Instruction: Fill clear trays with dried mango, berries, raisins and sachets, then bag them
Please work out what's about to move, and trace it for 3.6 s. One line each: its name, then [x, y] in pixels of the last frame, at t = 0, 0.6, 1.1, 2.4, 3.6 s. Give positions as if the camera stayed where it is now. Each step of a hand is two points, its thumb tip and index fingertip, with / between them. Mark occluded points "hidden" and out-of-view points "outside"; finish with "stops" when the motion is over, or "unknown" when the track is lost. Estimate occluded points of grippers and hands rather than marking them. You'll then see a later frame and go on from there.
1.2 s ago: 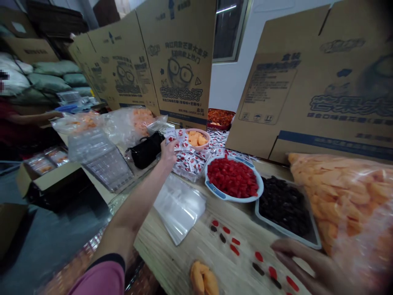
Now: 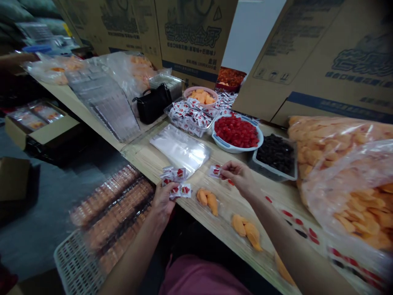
bunch of white sachets: [176, 182] [187, 189] [205, 194] [226, 213] [250, 242]
white sachet with red print: [215, 171] [213, 179] hidden [212, 179] [212, 179]
white sachet with red print: hidden hidden [209, 182] [227, 190] [227, 190]
white sachet with red print: hidden hidden hidden [253, 206] [245, 203]
left hand: [179, 184]/[173, 180] [189, 192]/[180, 186] [208, 196]/[202, 188] [231, 216]/[228, 208] [254, 242]/[251, 233]
right hand: [219, 170]/[223, 172] [222, 182]/[216, 186] [215, 183]/[213, 184] [259, 205]/[256, 203] [274, 213]/[273, 219]

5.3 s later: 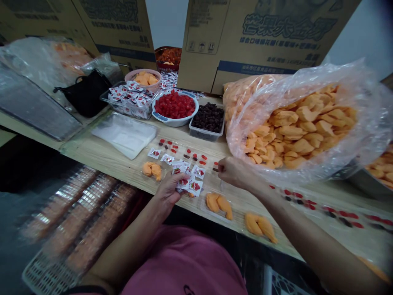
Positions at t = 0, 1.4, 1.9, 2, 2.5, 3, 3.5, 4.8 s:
bunch of white sachets: [188, 179] [224, 181] [231, 188] [232, 190] [240, 195] [257, 207] [279, 223] [305, 241]
white sachet with red print: hidden [242, 190] [250, 197] stops
white sachet with red print: hidden hidden hidden hidden [283, 203] [271, 206] hidden [274, 207]
left hand: [190, 177]/[184, 170] [226, 179]/[219, 176] [237, 186]/[225, 179] [239, 187]/[229, 181] [252, 195]/[245, 189] [270, 213]/[262, 203] [296, 236]/[286, 220] [324, 254]/[319, 241]
right hand: [223, 172]/[220, 176] [256, 192]/[254, 191] [258, 194]/[252, 197] [251, 192]/[248, 196] [299, 208]/[299, 206] [284, 212]/[278, 213] [326, 215]/[323, 217] [330, 230]/[322, 235]

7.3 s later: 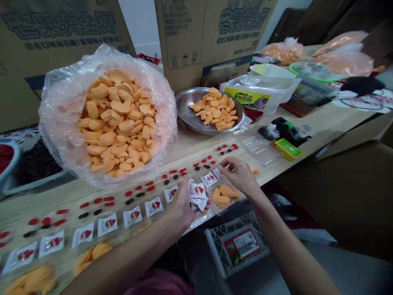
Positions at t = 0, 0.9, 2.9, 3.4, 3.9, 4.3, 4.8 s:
bunch of white sachets: [197, 195] [220, 179] outside outside outside outside outside
stack of clear plastic lids: [259, 150] [259, 150] [259, 150] [259, 150] [259, 144] [228, 166] outside
left hand: [187, 177]/[202, 185] [202, 163]/[225, 169] outside unknown
right hand: [219, 168]/[219, 169] [235, 160]/[234, 161] unknown

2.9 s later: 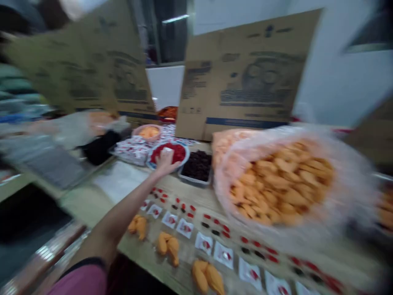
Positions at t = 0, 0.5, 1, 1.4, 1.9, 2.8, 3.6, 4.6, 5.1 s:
stack of clear plastic lids: outside outside outside outside [219, 284] [190, 274] [112, 240] [120, 219] [126, 230]

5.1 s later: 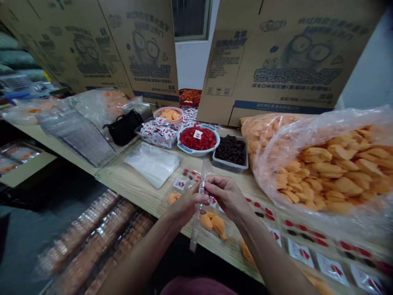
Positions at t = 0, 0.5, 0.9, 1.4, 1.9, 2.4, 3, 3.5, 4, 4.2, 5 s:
stack of clear plastic lids: [198, 205] [204, 204] [208, 204] [204, 205] [227, 215] [240, 225] [246, 232] [246, 232] [237, 226] [224, 220] [251, 242]
clear plastic lid: hidden [213, 201] [225, 203] hidden hidden hidden hidden hidden hidden hidden hidden
clear plastic lid: hidden hidden hidden hidden hidden hidden hidden hidden [264, 231] [260, 228] [276, 247]
right hand: [204, 185]/[203, 189] [219, 185]/[220, 192] [234, 190]/[240, 194] [235, 201]/[237, 191] [240, 196]/[234, 195] [250, 204]/[247, 207] [258, 204]/[254, 211] [254, 207]/[251, 209] [268, 214]/[269, 217] [286, 220]/[288, 218] [285, 223]/[288, 225]

